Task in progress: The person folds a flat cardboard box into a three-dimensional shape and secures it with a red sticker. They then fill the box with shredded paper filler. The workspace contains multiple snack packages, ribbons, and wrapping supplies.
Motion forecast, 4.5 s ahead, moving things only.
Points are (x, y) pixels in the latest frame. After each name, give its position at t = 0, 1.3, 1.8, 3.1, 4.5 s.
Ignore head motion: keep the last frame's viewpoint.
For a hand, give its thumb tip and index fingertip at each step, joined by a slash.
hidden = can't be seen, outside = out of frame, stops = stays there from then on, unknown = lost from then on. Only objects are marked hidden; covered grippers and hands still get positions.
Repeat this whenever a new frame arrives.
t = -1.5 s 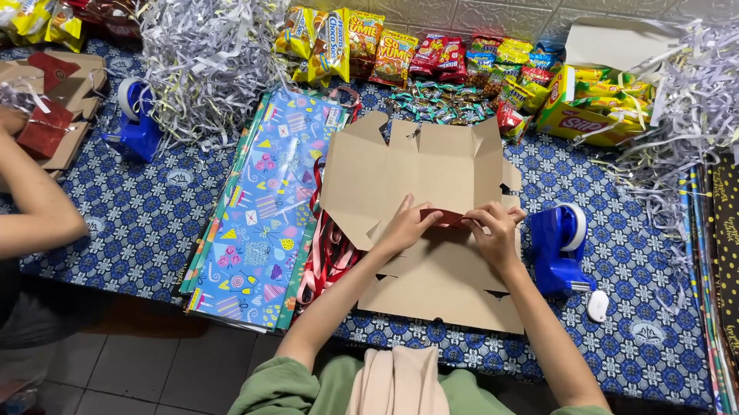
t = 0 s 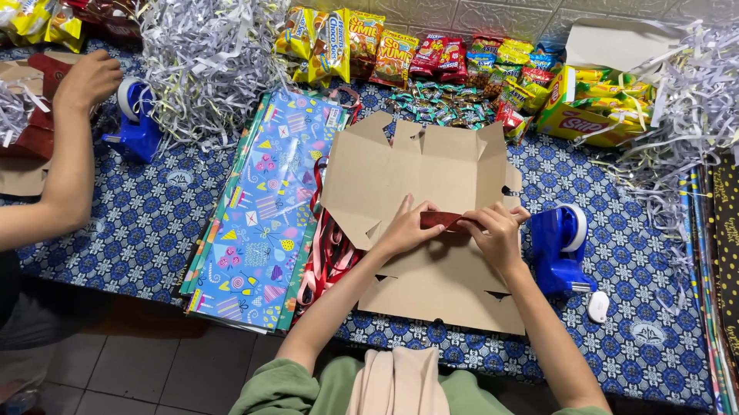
left hand: (444, 232)/(437, 215) (445, 228)/(439, 216) (443, 218)/(445, 216) (441, 215)/(433, 217) (448, 230)/(446, 223)
right hand: (459, 218)/(465, 218) (458, 220)/(459, 216) (461, 220)/(456, 213) (461, 222)/(460, 211) (458, 230)/(483, 191)

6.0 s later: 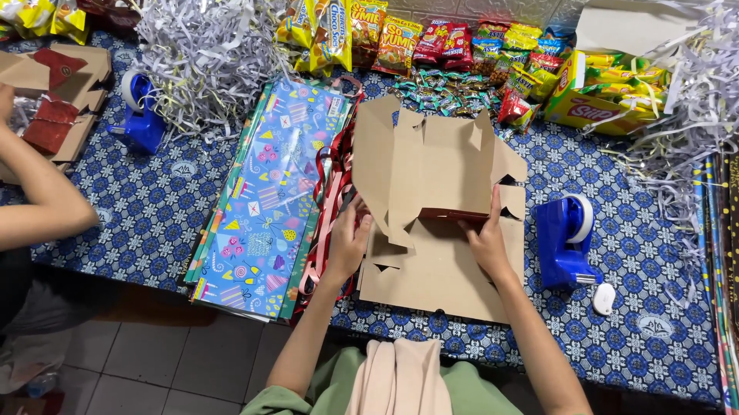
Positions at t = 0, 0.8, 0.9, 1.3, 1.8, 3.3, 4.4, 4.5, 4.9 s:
brown and red cardboard box: (425, 167) (430, 164) (430, 163) (439, 164) (437, 164) (446, 150) (459, 155) stops
left hand: (368, 217)/(364, 197) (408, 214)/(409, 223) (409, 208)/(411, 214) (425, 208)/(431, 213) (430, 204)/(436, 211) (460, 193)/(465, 201) (446, 222)/(421, 171) (445, 223)/(423, 171) (443, 211)/(421, 173)
right hand: (462, 222)/(500, 185) (461, 224)/(497, 185) (459, 223)/(496, 186) (456, 224)/(491, 185) (459, 224)/(485, 185) (450, 215)/(462, 205) (465, 217)/(465, 217) stops

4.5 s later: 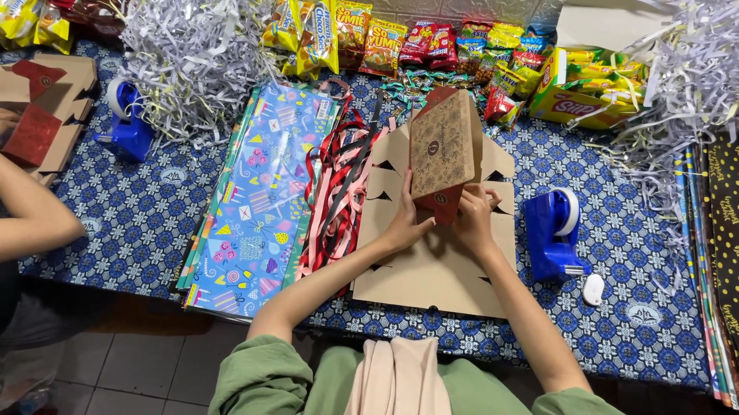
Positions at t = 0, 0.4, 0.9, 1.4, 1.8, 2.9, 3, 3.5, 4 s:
brown and red cardboard box: (445, 152) (440, 151) (432, 151) (423, 146) (437, 156) (452, 189) (452, 185) (447, 172) (447, 180)
left hand: (434, 219)/(410, 169) (432, 208)/(409, 171) (419, 209)/(399, 173) (394, 170)/(380, 160) (384, 166)/(374, 149) (405, 153)/(407, 137) (409, 147)/(410, 136) (369, 137)/(373, 140) (412, 147)/(404, 147)
right hand: (457, 210)/(454, 213) (462, 210)/(454, 216) (468, 191)/(469, 172) (465, 195)/(467, 170) (512, 190)/(506, 171) (497, 200)/(497, 178) (500, 200)/(501, 179) (501, 192)/(503, 175) (501, 191)/(500, 182)

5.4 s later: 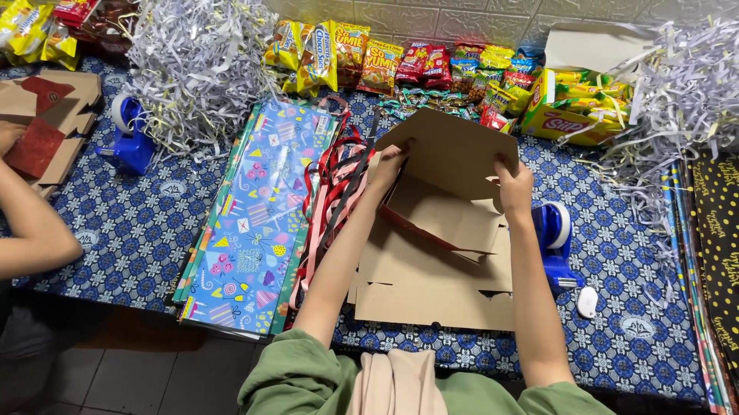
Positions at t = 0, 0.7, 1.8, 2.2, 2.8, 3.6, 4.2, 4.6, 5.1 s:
brown and red cardboard box: (447, 187) (446, 182) (440, 203) (440, 193) (460, 185) (458, 184) (456, 185) (454, 186) (460, 178)
left hand: (411, 145)/(411, 154) (411, 138)/(413, 149) (397, 182)/(393, 183) (379, 190)/(389, 176) (400, 144)/(410, 136) (424, 236)/(421, 233) (410, 242)/(412, 238) (395, 236)/(391, 241) (408, 225)/(400, 234)
right hand: (492, 158)/(491, 162) (494, 144)/(504, 146) (436, 206)/(449, 169) (447, 199)/(461, 162) (451, 284)/(452, 234) (450, 256)/(449, 243) (446, 260)/(444, 238) (432, 273)/(431, 232) (461, 246)/(440, 226)

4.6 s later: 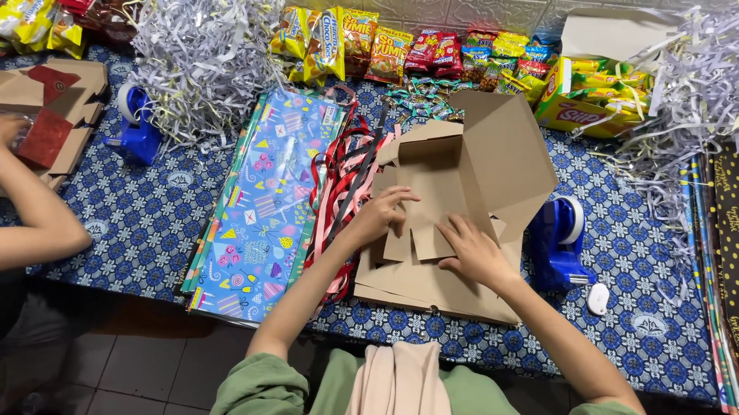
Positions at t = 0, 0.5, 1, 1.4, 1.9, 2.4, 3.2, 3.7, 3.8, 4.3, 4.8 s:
brown and red cardboard box: (464, 179) (471, 170) (485, 179) (491, 171) (488, 170) (482, 169) (484, 168) (483, 170) (483, 170) (487, 170) (491, 170)
left hand: (403, 229)/(398, 234) (416, 218)/(408, 227) (412, 200)/(409, 208) (404, 199)/(416, 200) (421, 221)/(423, 207) (421, 205)/(413, 199) (432, 194)/(424, 192) (428, 185)/(419, 189) (429, 186)/(420, 188) (433, 191)/(432, 187) (432, 204)/(433, 198)
right hand: (441, 267)/(440, 226) (470, 240)/(449, 220) (464, 237)/(447, 227) (468, 217)/(470, 208) (465, 205)/(470, 195) (464, 205)/(470, 194) (462, 205)/(469, 192) (460, 204)/(469, 190) (460, 204)/(469, 190) (461, 205)/(465, 196) (467, 201)/(464, 195)

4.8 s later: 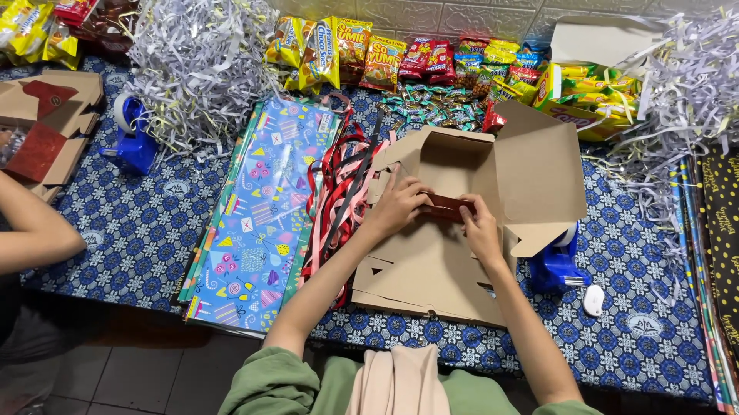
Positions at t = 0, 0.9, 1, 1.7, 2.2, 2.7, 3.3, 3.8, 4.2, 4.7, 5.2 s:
brown and red cardboard box: (485, 175) (484, 174) (483, 174) (484, 173) (470, 176) stops
left hand: (428, 209)/(428, 204) (434, 207)/(443, 200) (443, 207)/(452, 181) (444, 209)/(434, 201) (437, 218)/(432, 212) (438, 217)/(426, 209) (452, 211)/(446, 208) (450, 210)/(444, 207) (449, 208)/(444, 207) (448, 208)/(444, 206) (441, 206)/(440, 206)
right hand: (462, 206)/(459, 200) (467, 204)/(463, 200) (466, 205)/(463, 199) (466, 206)/(460, 201) (464, 208)/(470, 191) (469, 218)/(460, 216) (459, 220)/(461, 215) (457, 221)/(458, 220) stops

